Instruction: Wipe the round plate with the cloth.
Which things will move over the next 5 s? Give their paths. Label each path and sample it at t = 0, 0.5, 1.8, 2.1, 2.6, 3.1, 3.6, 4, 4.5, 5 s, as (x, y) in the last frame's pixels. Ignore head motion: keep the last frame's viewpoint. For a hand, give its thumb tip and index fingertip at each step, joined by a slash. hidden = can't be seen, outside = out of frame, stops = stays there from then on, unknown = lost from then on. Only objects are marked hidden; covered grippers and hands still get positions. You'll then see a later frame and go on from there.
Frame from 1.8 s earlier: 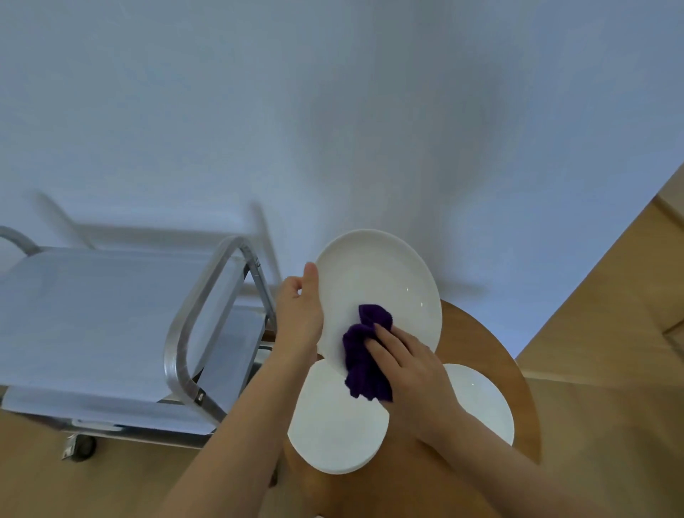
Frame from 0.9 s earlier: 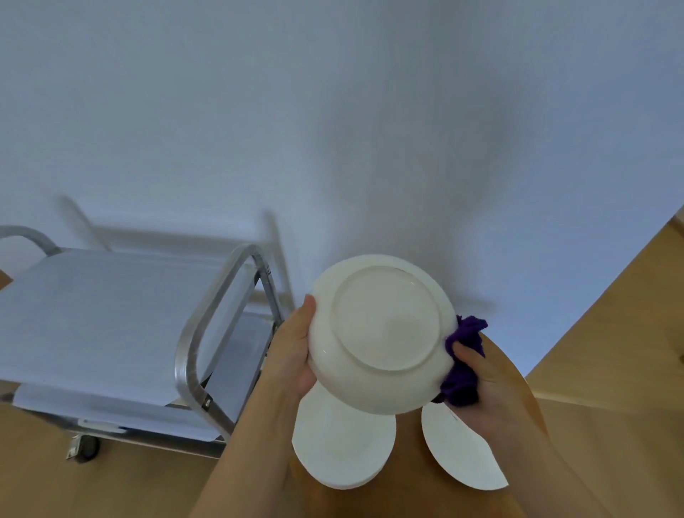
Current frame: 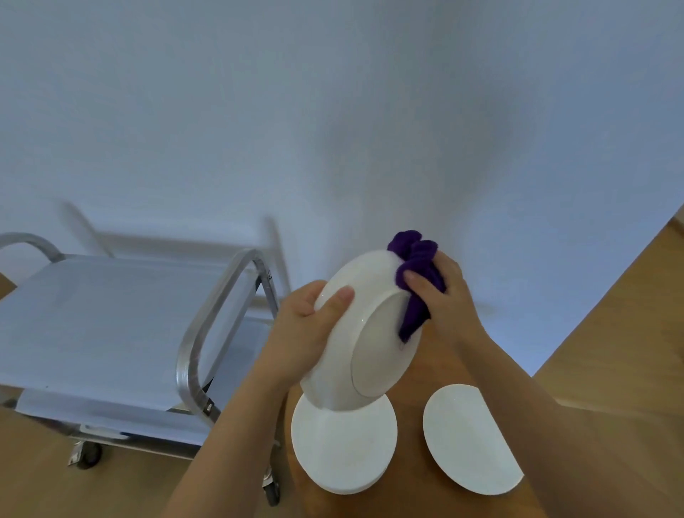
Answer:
purple cloth: (417, 278) (405, 309) (451, 319) (472, 315) (350, 378) (388, 314) (365, 366) (332, 374) (396, 410) (423, 423)
round white plate: (362, 330) (355, 283) (373, 302) (389, 322) (380, 332) (394, 373) (340, 358) (364, 377) (340, 408) (343, 424)
left hand: (355, 284)/(350, 299) (308, 248)/(313, 250) (304, 283)/(334, 273) (320, 299)/(345, 302) (338, 299)/(343, 311) (355, 321)/(357, 322) (293, 319)/(318, 320) (318, 338)/(330, 343) (309, 361)/(317, 370) (312, 386)/(316, 393)
right hand: (399, 271)/(404, 254) (387, 320)/(396, 287) (439, 304)/(453, 290) (451, 308)/(450, 281) (342, 414)/(342, 368) (367, 332)/(390, 298) (366, 390)/(358, 359) (325, 403)/(322, 365) (390, 417)/(392, 400) (415, 427)/(429, 402)

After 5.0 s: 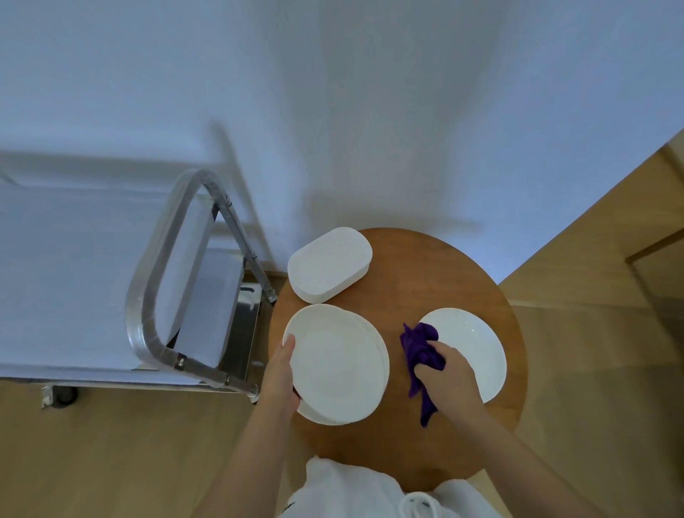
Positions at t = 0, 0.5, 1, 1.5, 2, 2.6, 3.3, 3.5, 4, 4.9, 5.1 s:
purple cloth: (421, 359) (406, 360) (434, 361) (506, 387) (522, 384) (522, 326) (447, 300) (481, 302) (440, 244) (613, 457) (662, 442)
round white plate: (462, 355) (462, 355) (462, 355) (460, 351) (469, 347) (500, 309) (472, 258) (457, 268) (472, 290) (484, 281) (481, 259)
left hand: (299, 331)/(303, 335) (288, 345)/(279, 348) (360, 328)/(354, 315) (432, 356)/(414, 361) (429, 338)/(421, 343) (456, 284)/(450, 279) (388, 224)/(421, 243) (371, 228)/(394, 225) (374, 230)/(404, 221) (364, 169)/(367, 178) (359, 237)/(351, 233)
right hand: (414, 365)/(426, 337) (398, 369)/(408, 338) (428, 370)/(432, 346) (496, 393)/(501, 374) (512, 387)/(515, 370) (502, 319)/(530, 294) (421, 313)/(403, 281) (460, 322)/(456, 295) (392, 262)/(386, 202) (487, 387)/(490, 345) (574, 338)/(568, 309)

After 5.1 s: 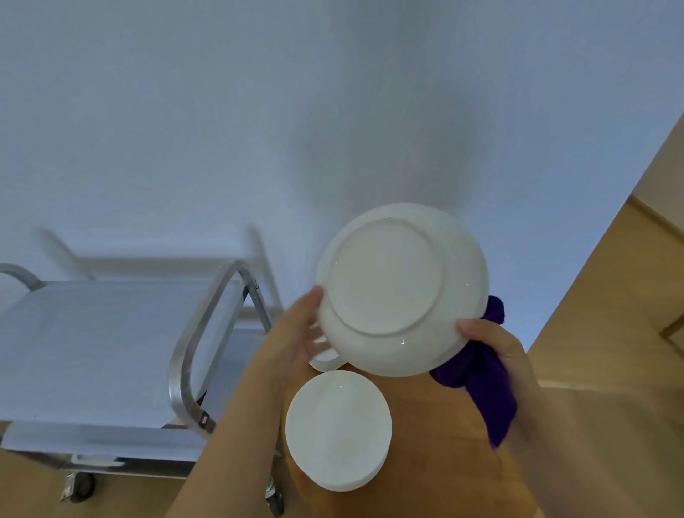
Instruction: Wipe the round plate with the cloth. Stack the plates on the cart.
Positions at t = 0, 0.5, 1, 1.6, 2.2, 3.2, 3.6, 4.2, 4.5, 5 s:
purple cloth: (483, 372) (465, 321) (382, 265) (436, 302) (408, 313) (416, 411) (435, 435) stops
round white plate: (402, 289) (355, 314) (367, 347) (363, 266) (354, 295) (374, 340) (349, 406) (338, 419) (343, 424) (342, 426)
left hand: (330, 283)/(335, 290) (341, 308)/(344, 293) (384, 344)/(379, 324) (372, 281)/(352, 260) (335, 267)/(360, 265) (403, 379)/(397, 339) (369, 450)/(389, 410) (346, 474)/(354, 429) (353, 484)/(356, 435) (346, 451)/(338, 408)
right hand: (456, 331)/(462, 319) (475, 277)/(458, 282) (364, 254)/(365, 234) (418, 286)/(414, 267) (403, 300)/(406, 289) (407, 386)/(412, 384) (387, 367)/(381, 379) (376, 406)/(375, 407) (380, 410)/(394, 397) (377, 420)/(387, 424)

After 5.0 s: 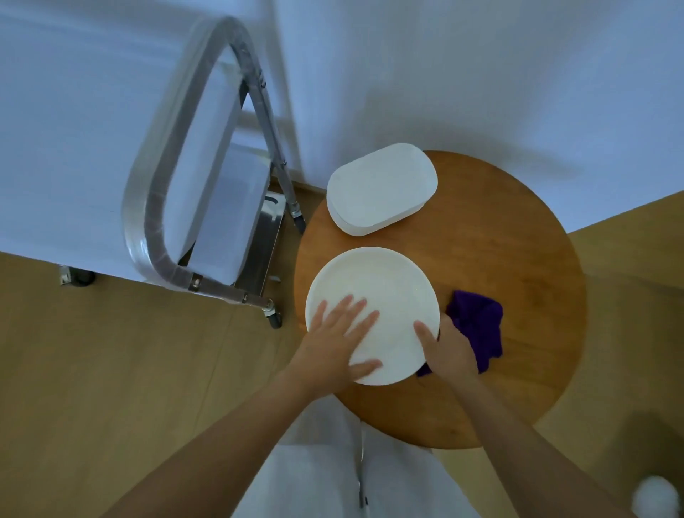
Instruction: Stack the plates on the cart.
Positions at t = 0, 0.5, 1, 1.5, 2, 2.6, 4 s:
round white plate: (373, 315) (373, 316) (369, 332) (318, 428) (64, 485) outside outside
stack of round white plates: (373, 316) (373, 316) (369, 332) (318, 430) (62, 490) outside outside
left hand: (381, 354)/(375, 300) (326, 284)/(333, 281) (314, 302)/(323, 295) (225, 417)/(249, 389) outside outside outside
right hand: (416, 315)/(424, 316) (415, 300)/(416, 311) (416, 322)/(408, 323) (384, 386)/(372, 386) (116, 406)/(118, 408) outside outside

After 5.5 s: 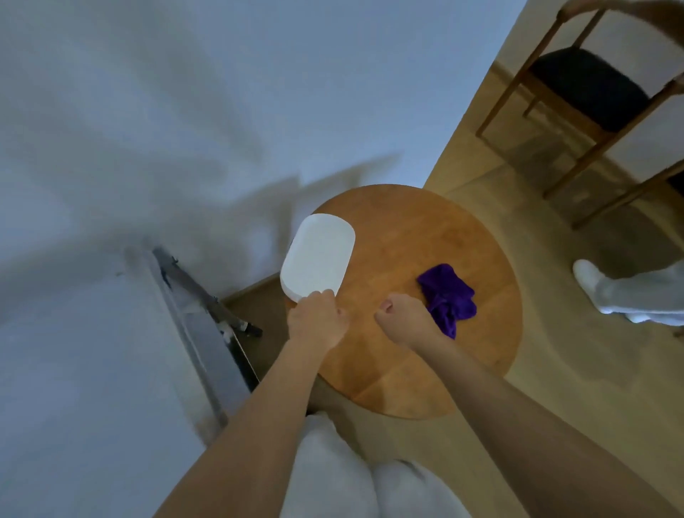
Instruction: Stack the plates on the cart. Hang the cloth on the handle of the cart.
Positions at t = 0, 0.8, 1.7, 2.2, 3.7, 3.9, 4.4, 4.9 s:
stack of oblong white plates: (317, 256) (318, 263) (275, 259) outside outside stops
left hand: (339, 300)/(331, 299) (287, 279)/(282, 294) (177, 301)/(205, 309) outside outside outside (347, 343)/(333, 336) (442, 331)/(432, 333)
right hand: (381, 308)/(384, 317) (328, 225)/(332, 228) (316, 189)/(314, 194) (104, 436)/(116, 424) (75, 434)/(104, 410) (75, 423)/(70, 422) (450, 403)/(457, 422) (494, 361)/(487, 368)

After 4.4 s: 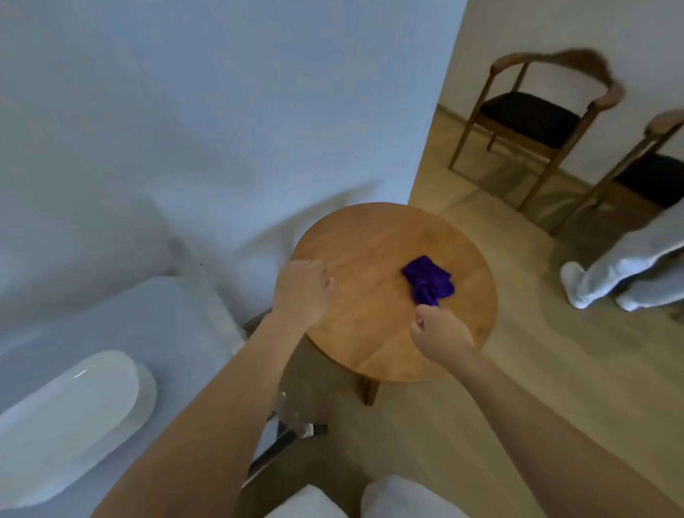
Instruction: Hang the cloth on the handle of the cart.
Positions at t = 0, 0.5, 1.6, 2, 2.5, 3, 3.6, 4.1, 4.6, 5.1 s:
purple cloth: (427, 280) (427, 280) (421, 258) (358, 260) (231, 328) (211, 327) (160, 299) (181, 281) (200, 280) (186, 259)
left hand: (329, 271)/(321, 274) (413, 286)/(407, 293) (415, 244)/(421, 241) (346, 210)/(359, 202) (178, 253)/(188, 253) (86, 224)/(99, 221) (42, 173)/(57, 176) (22, 200)/outside (149, 183)/(173, 165) (72, 172)/(103, 129)
right hand: (416, 319)/(422, 329) (460, 306)/(457, 315) (423, 266)/(421, 266) (371, 264)/(374, 261) (259, 283)/(257, 290) (218, 293)/(198, 313) (221, 256)/(209, 248) (202, 203)/(201, 219) (174, 185)/(148, 194) (195, 141)/(177, 154)

